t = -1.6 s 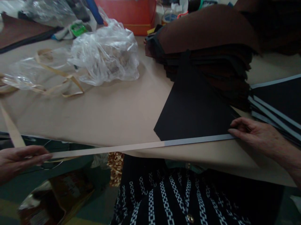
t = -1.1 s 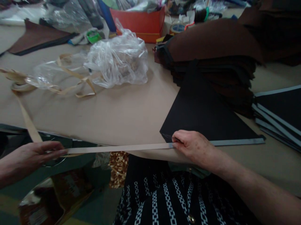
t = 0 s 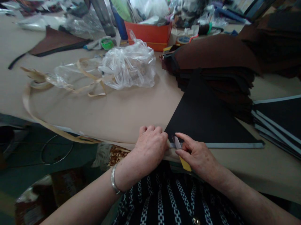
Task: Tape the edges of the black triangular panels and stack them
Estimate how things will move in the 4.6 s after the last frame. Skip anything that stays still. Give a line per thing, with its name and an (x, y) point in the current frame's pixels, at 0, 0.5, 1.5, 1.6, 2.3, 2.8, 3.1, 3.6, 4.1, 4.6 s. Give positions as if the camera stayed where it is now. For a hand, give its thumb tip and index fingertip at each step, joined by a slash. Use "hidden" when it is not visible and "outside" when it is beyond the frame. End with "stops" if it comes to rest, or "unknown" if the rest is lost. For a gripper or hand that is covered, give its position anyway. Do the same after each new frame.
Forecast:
black triangular panel: (205, 115) (205, 115) (205, 115) (205, 115) (205, 115) (205, 115) (204, 122) (210, 148) (198, 151) (200, 151)
long beige tape strip: (106, 141) (106, 142) (101, 147) (101, 147) (102, 147) (100, 129) (107, 127) (118, 129) (122, 114) (132, 118)
yellow-handled knife: (182, 155) (179, 154) (181, 156) (180, 156) (176, 154) (253, 132) (234, 115) (246, 162) (228, 159) (210, 156)
left hand: (165, 143)/(163, 145) (165, 144)/(165, 147) (164, 150)/(161, 156) (165, 150)/(161, 156) (172, 157)/(171, 163) (157, 142)/(157, 148) (177, 149)/(179, 153) (176, 133)/(175, 137) (175, 120)/(172, 123) (197, 137)/(188, 142)
right hand: (178, 150)/(173, 135) (177, 152)/(171, 141) (178, 153)/(172, 140) (178, 155)/(171, 143) (177, 154)/(169, 146) (247, 127)/(238, 132) (228, 116)/(227, 113) (239, 167)/(237, 170) (226, 208)/(229, 210) (210, 157)/(203, 144)

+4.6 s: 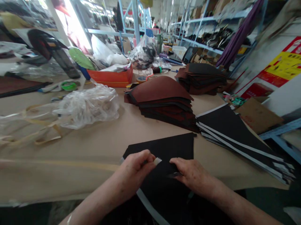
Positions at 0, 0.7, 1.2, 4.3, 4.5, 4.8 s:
long beige tape strip: (80, 165) (85, 165) (108, 162) (48, 187) (49, 193) (73, 186)
yellow-handled knife: (176, 175) (172, 152) (189, 132) (127, 159) (122, 168) (124, 152)
left hand: (153, 161)/(146, 169) (164, 165)/(160, 171) (149, 159)/(143, 169) unknown
right hand: (176, 175)/(169, 164) (166, 163)/(168, 163) (185, 139)/(187, 141) (130, 162)/(126, 169) (129, 168)/(121, 173) (125, 157)/(122, 160)

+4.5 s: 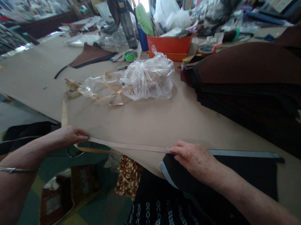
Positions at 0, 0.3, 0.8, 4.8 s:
long beige tape strip: (118, 146) (133, 149) (108, 148) hidden
yellow-handled knife: (170, 152) (179, 139) (175, 167) hidden
left hand: (88, 136)/(84, 142) (124, 137)/(125, 136) (161, 148)/(158, 149) unknown
right hand: (179, 156)/(169, 157) (180, 146)/(175, 146) (172, 162)/(170, 144) unknown

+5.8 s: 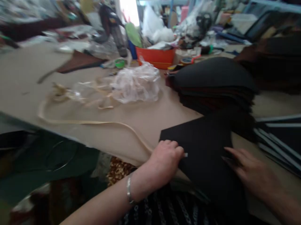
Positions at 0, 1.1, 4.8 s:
black triangular panel with brown back: (211, 153) (202, 141) (202, 141)
long beige tape strip: (118, 124) (148, 138) (114, 156)
left hand: (184, 158)/(181, 162) (209, 174)/(202, 182) unknown

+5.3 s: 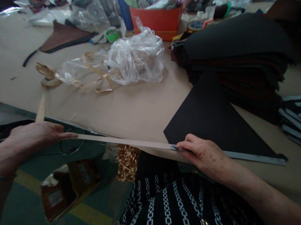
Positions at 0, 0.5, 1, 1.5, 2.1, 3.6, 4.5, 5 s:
black triangular panel with brown back: (214, 122) (214, 122) (214, 122) (214, 122) (214, 122) (219, 160) (216, 157) (216, 157)
long beige tape strip: (115, 141) (115, 143) (108, 141) (107, 141) (91, 143) (134, 131) (151, 125) (195, 131)
yellow-handled knife: (178, 147) (183, 141) (181, 158) (179, 160) (212, 163) (248, 152) (241, 143) (291, 127)
right hand: (184, 151)/(177, 151) (186, 149)/(179, 143) (179, 153)/(175, 151) (176, 153)/(169, 143) (208, 153)/(200, 146) (246, 154)/(242, 146) (231, 152)/(234, 155) (276, 133)/(276, 135)

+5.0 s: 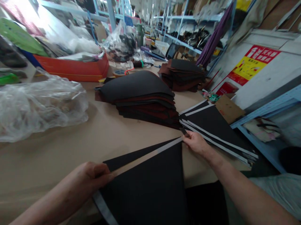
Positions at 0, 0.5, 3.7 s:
long beige tape strip: (127, 167) (122, 161) hidden
yellow-handled knife: (185, 133) (186, 134) (118, 160)
left hand: (114, 175)/(103, 188) (100, 168)/(86, 180) unknown
right hand: (182, 140)/(183, 141) (183, 139)/(184, 140) (110, 165)/(108, 169)

